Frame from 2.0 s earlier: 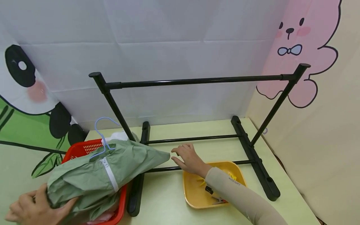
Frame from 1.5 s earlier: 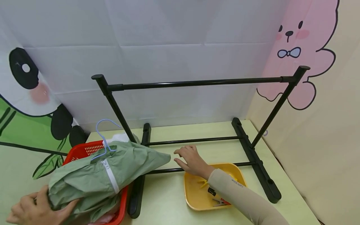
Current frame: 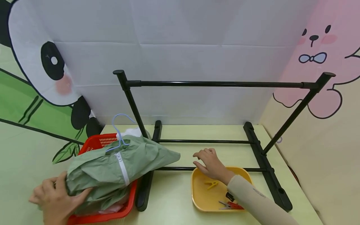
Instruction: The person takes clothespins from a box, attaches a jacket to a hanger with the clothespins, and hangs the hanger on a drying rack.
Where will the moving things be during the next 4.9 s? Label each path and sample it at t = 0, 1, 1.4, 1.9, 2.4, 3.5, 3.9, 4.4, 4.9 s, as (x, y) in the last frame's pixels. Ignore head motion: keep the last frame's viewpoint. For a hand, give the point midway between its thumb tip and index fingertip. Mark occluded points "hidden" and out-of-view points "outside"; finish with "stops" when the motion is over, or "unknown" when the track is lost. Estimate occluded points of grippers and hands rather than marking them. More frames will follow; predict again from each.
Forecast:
right hand: (188, 159) (194, 162) (197, 162) (200, 164) (203, 166) (212, 168) (214, 169) (218, 172) (219, 175)

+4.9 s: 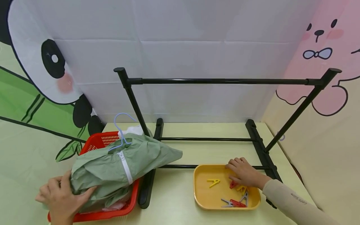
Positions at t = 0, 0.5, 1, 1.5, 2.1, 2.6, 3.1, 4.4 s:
right hand: (221, 172) (222, 176) (225, 178) stops

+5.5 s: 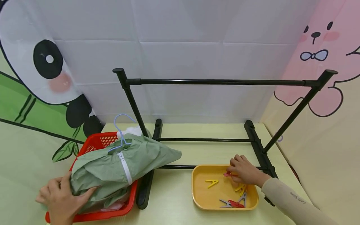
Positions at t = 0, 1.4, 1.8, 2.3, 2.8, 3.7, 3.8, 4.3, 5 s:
red clothespin: (229, 174) (223, 158) (222, 156) (220, 154) (219, 153) (213, 149) (211, 149) (207, 143) (202, 141)
right hand: (223, 174) (220, 160) (219, 157) (217, 155) (215, 155) (210, 151) (209, 151) (204, 145) (199, 143)

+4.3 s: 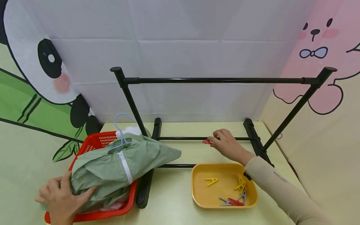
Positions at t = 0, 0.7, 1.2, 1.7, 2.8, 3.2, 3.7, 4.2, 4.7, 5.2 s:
red clothespin: (207, 142) (202, 140) (200, 139) (195, 141) (185, 141) (183, 141) (179, 142) (173, 146) (168, 148) (162, 150)
right hand: (204, 144) (199, 142) (197, 142) (194, 143) (184, 143) (182, 143) (178, 144) (171, 148) (167, 148) (161, 151)

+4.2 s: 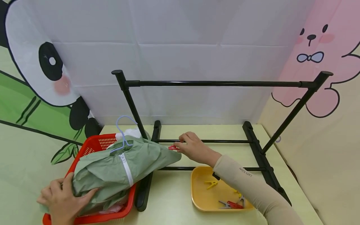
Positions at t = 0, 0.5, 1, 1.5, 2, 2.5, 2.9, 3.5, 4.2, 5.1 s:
red clothespin: (173, 148) (168, 150) (163, 152) (160, 152) (153, 154) (148, 155) (143, 157) (138, 158) (133, 159) (126, 159)
right hand: (172, 150) (167, 150) (162, 153) (159, 153) (152, 154) (148, 155) (142, 157) (137, 158) (132, 158) (126, 158)

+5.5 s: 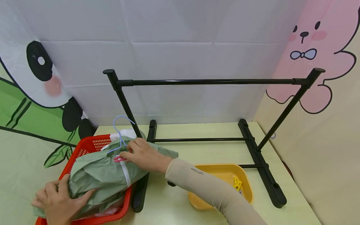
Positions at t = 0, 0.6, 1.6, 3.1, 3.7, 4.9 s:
red clothespin: (119, 159) (116, 159) (114, 158) (110, 154) (109, 154) (108, 152)
right hand: (119, 158) (117, 158) (114, 157) (110, 151) (109, 150) (110, 147)

